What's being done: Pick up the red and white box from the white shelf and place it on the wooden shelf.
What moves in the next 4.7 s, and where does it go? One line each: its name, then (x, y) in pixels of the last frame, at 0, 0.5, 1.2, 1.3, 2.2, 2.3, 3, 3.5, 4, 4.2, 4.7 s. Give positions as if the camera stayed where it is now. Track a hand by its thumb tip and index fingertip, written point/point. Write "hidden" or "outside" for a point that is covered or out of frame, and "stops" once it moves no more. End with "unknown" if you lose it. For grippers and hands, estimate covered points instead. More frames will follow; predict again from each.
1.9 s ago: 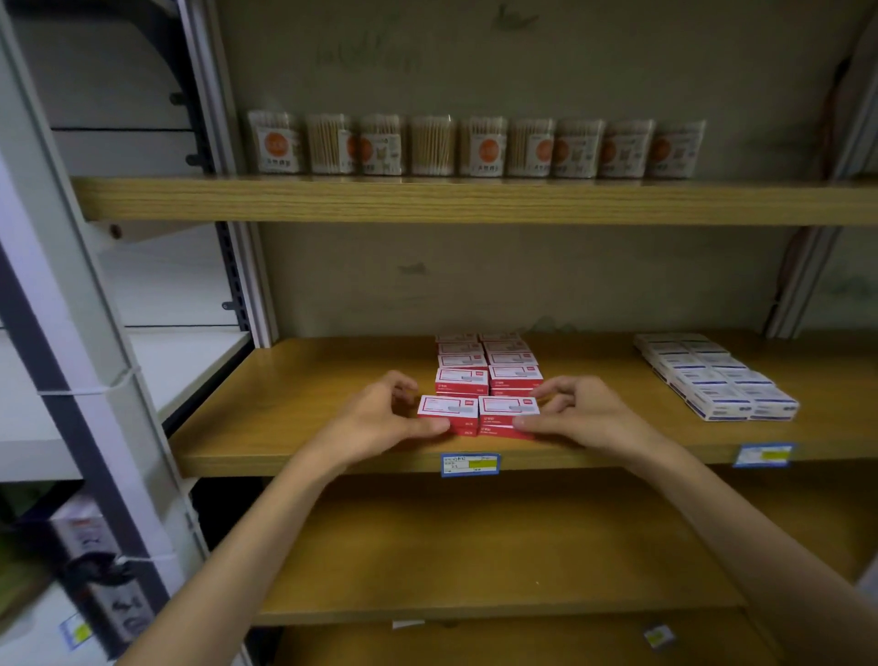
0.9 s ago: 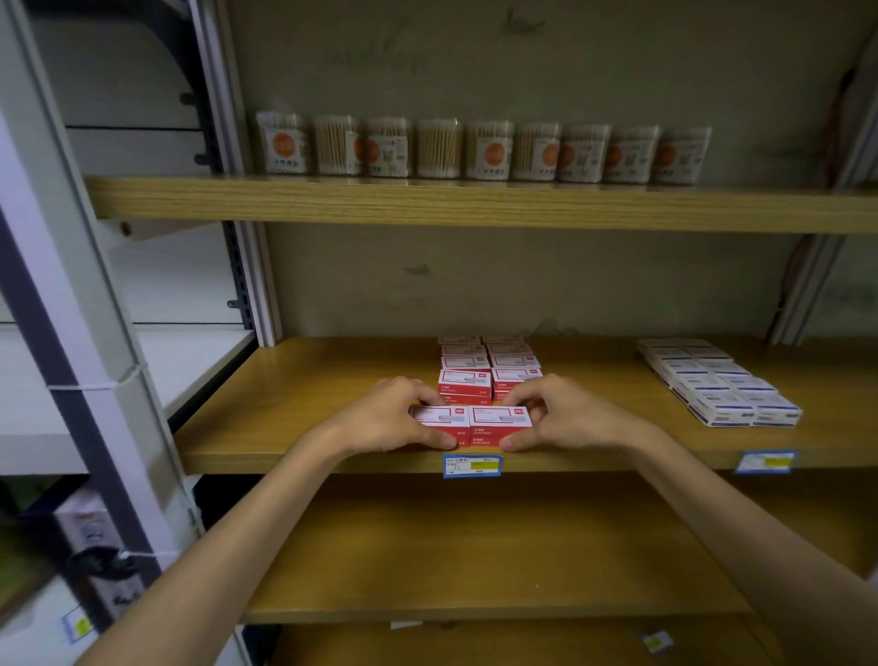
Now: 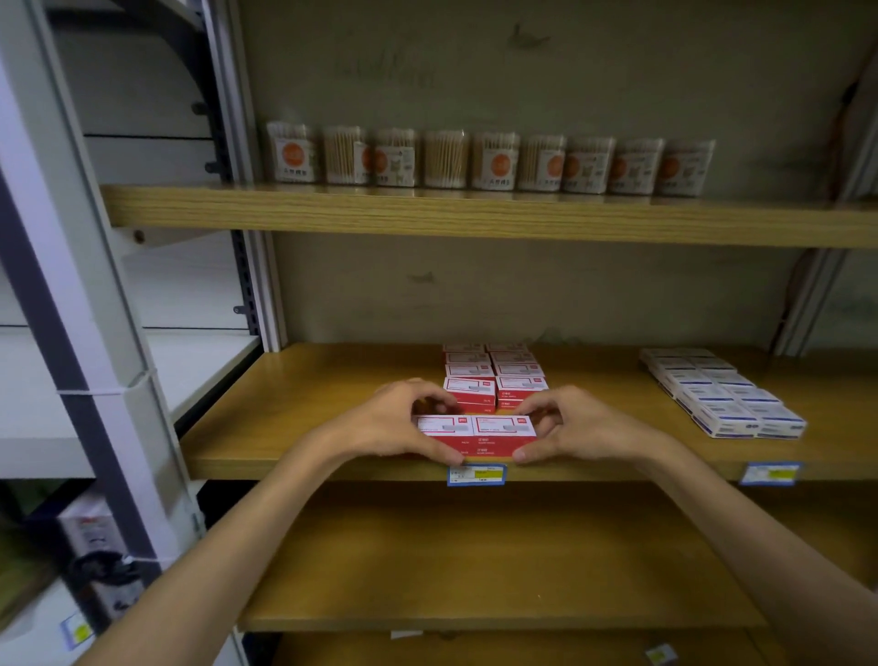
bunch of red and white boxes: (495, 390) (495, 390) (491, 394) (490, 394) (473, 396) (474, 397) (470, 405) stops
left hand: (463, 456)/(458, 400) (446, 419)/(440, 412) (445, 391)/(434, 385) (459, 399)/(445, 385) (447, 380)/(446, 387) (446, 384)/(446, 389) (440, 461)/(444, 404) (447, 459)/(445, 407) (466, 422)/(448, 400) (436, 361)/(434, 373) (442, 361)/(424, 366)
right hand: (511, 459)/(503, 422) (519, 436)/(517, 421) (527, 389)/(543, 396) (520, 394)/(539, 389) (513, 388)/(511, 399) (513, 391)/(511, 402) (498, 437)/(492, 406) (499, 454)/(489, 409) (495, 440)/(487, 399) (545, 359)/(542, 368) (518, 372)/(529, 384)

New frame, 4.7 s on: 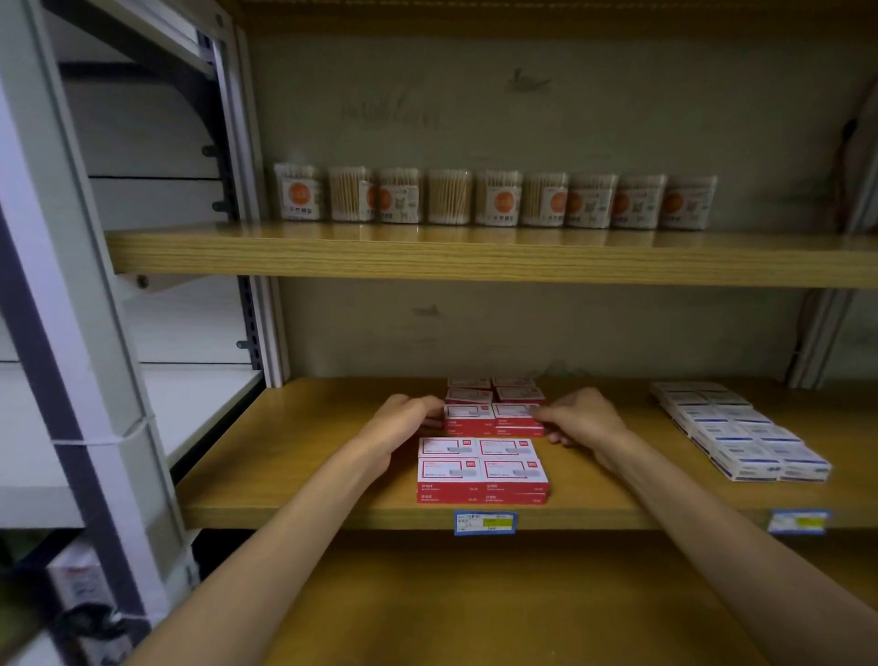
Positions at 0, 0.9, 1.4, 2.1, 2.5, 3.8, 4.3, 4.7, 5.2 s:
bunch of red and white boxes: (494, 417) (475, 428) stops
bunch of red and white boxes: (494, 394) (494, 394) (494, 394) (494, 394) (494, 394) (473, 408) stops
left hand: (447, 399)/(429, 403) (441, 421)/(446, 427) (450, 500)/(456, 420) (435, 393)/(433, 398) (424, 389)/(414, 390) (440, 403)/(442, 401) (462, 423)/(454, 405) (432, 485)/(462, 409) (433, 386)/(443, 392)
right hand: (526, 410)/(537, 421) (505, 427)/(504, 433) (506, 498)/(492, 419) (505, 413)/(511, 393) (547, 393)/(552, 397) (496, 403)/(497, 401) (482, 433)/(488, 399) (512, 488)/(474, 407) (505, 401)/(500, 401)

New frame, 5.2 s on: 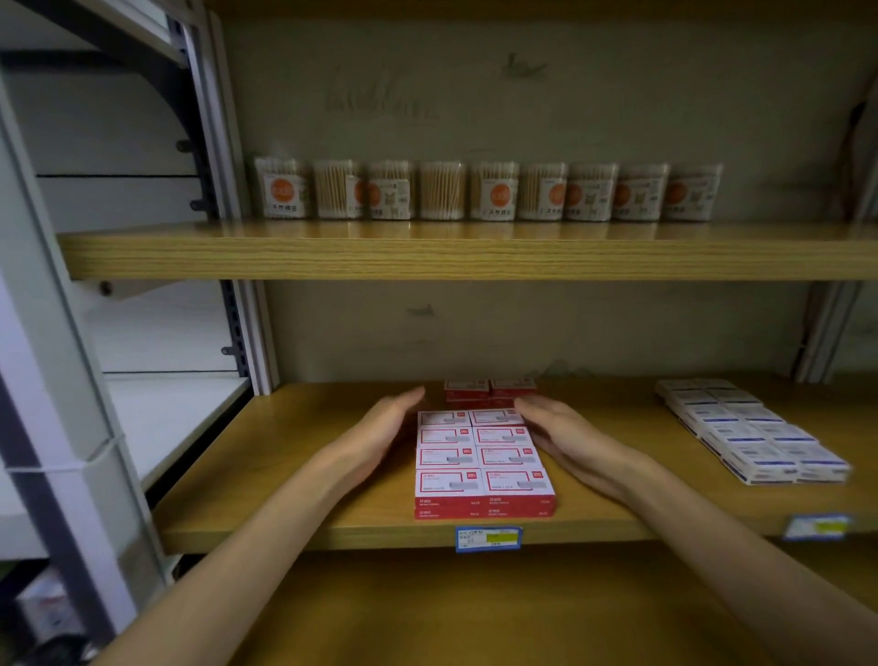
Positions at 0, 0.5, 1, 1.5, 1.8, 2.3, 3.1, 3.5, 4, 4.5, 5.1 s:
bunch of red and white boxes: (490, 390) (490, 390) (490, 390) (485, 393) (477, 394) (469, 401) stops
left hand: (430, 392)/(440, 397) (444, 409)/(454, 423) (424, 389)/(430, 388) (443, 380)/(453, 386) (433, 384)/(437, 385) (440, 394)/(446, 402) (441, 399)/(447, 401) (442, 400)/(446, 407) (429, 363)/(453, 381) (443, 411)/(437, 413) (465, 523)/(419, 440)
right hand: (507, 407)/(500, 405) (500, 411)/(494, 420) (520, 395)/(516, 400) (525, 386)/(521, 385) (512, 384)/(514, 386) (500, 395)/(496, 406) (498, 394)/(485, 398) (496, 398)/(485, 403) (498, 383)/(488, 404) (507, 419)/(518, 408) (504, 495)/(515, 419)

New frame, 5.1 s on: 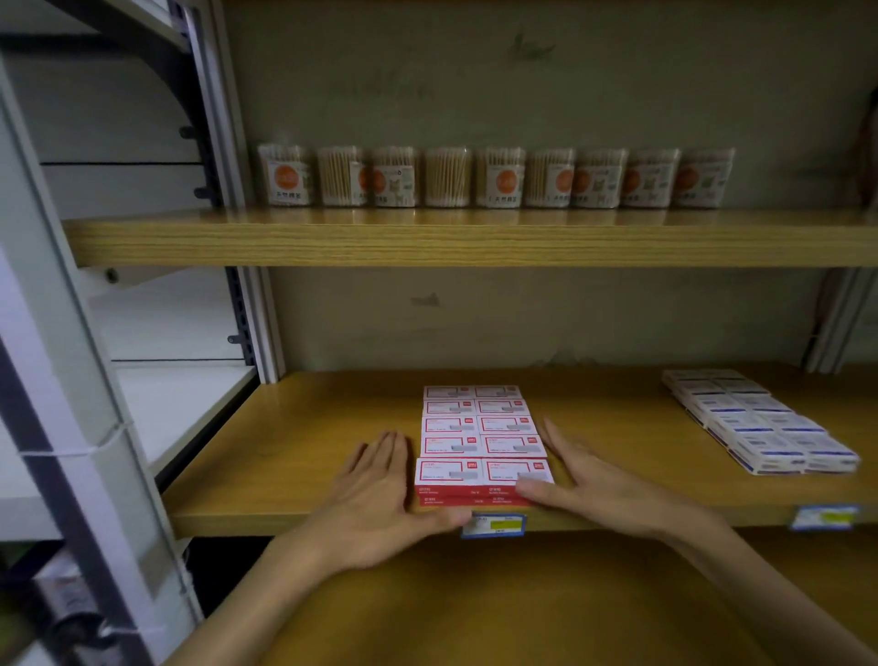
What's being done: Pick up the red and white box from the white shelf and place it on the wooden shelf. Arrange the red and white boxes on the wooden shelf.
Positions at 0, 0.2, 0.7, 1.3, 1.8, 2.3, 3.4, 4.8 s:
pair of blue and white boxes: (803, 453) (803, 453) (803, 453) (803, 453) (803, 453) (803, 453) (806, 455) (780, 470)
pair of blue and white boxes: (768, 422) (768, 422) (768, 422) (768, 422) (768, 422) (768, 422) (768, 422) (771, 442)
left hand: (469, 509)/(423, 428) (471, 494)/(436, 428) (464, 497)/(435, 440) (444, 446)/(412, 419) (426, 372)/(453, 399) (456, 393)/(458, 386) (777, 456)/(747, 432) (807, 434)/(753, 423)
right hand: (508, 483)/(519, 408) (509, 488)/(510, 414) (520, 498)/(510, 439) (543, 448)/(547, 401) (512, 395)/(523, 390) (519, 401)/(521, 382) (822, 448)/(805, 433) (835, 437)/(795, 410)

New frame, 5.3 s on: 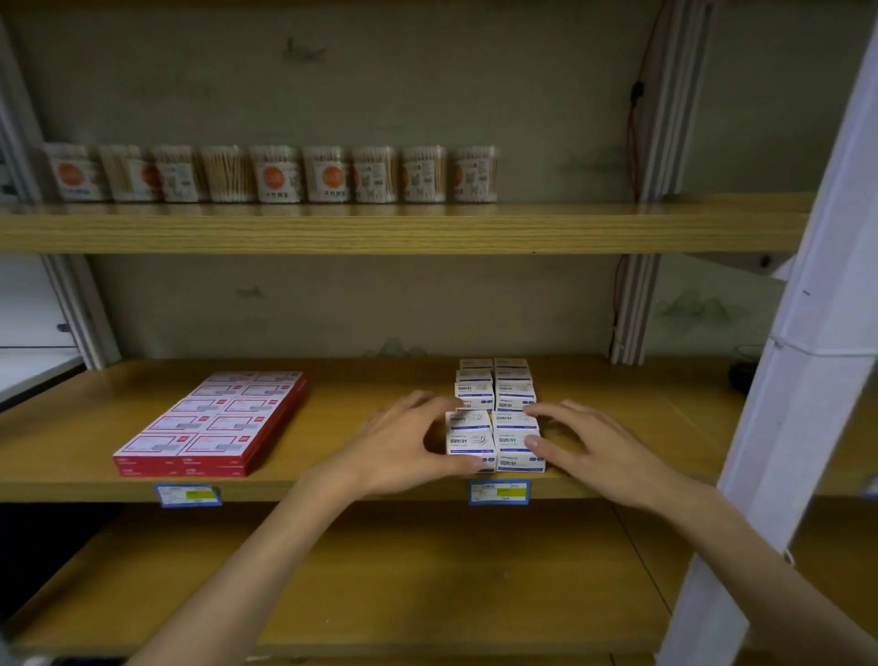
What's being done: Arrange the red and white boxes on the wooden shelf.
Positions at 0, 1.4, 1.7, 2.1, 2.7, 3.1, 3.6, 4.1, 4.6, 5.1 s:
left hand: (484, 463)/(467, 401) (474, 384)/(470, 385) (476, 396)/(472, 395) (473, 366)/(466, 363) (469, 365)/(466, 369) (470, 364)/(466, 368) (473, 369)/(468, 380) (478, 336)/(467, 349) (464, 340)/(462, 367) (456, 343)/(457, 358)
right hand: (525, 442)/(518, 401) (523, 398)/(513, 385) (522, 406)/(512, 388) (520, 382)/(519, 365) (510, 383)/(508, 373) (504, 380)/(498, 371) (503, 386)/(498, 375) (510, 359)/(512, 356) (500, 363)/(497, 377) (495, 367)/(492, 369)

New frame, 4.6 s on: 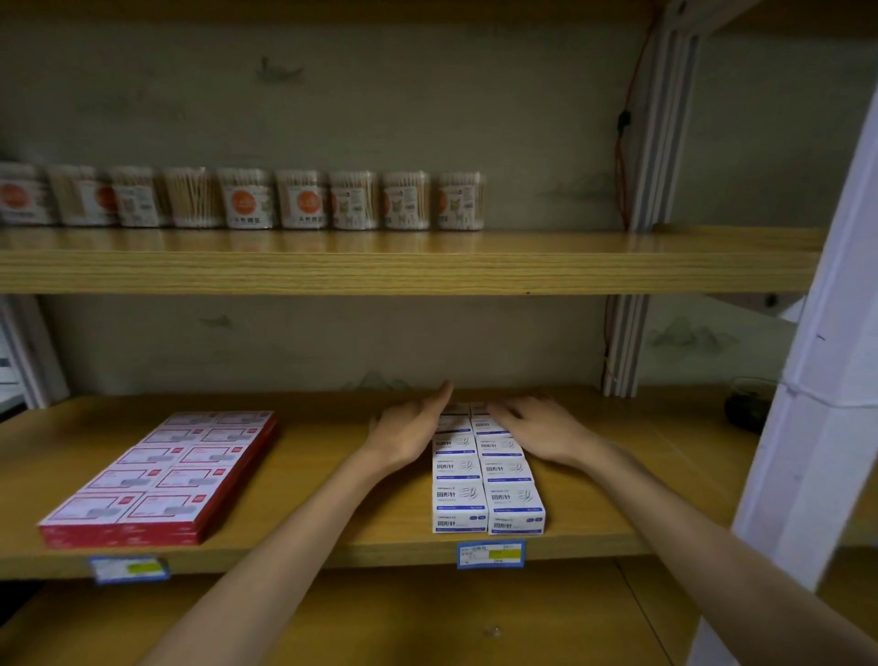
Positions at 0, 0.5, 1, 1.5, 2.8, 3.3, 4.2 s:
left hand: (450, 379)/(448, 405) (441, 382)/(442, 395) (423, 365)/(421, 369) (436, 375)/(463, 394) (458, 458)/(424, 420) (433, 370)/(438, 377) (492, 523)/(479, 437)
right hand: (488, 401)/(485, 415) (484, 406)/(480, 407) (501, 381)/(497, 380) (501, 377)/(488, 403) (504, 450)/(522, 411) (490, 391)/(499, 407) (501, 473)/(498, 424)

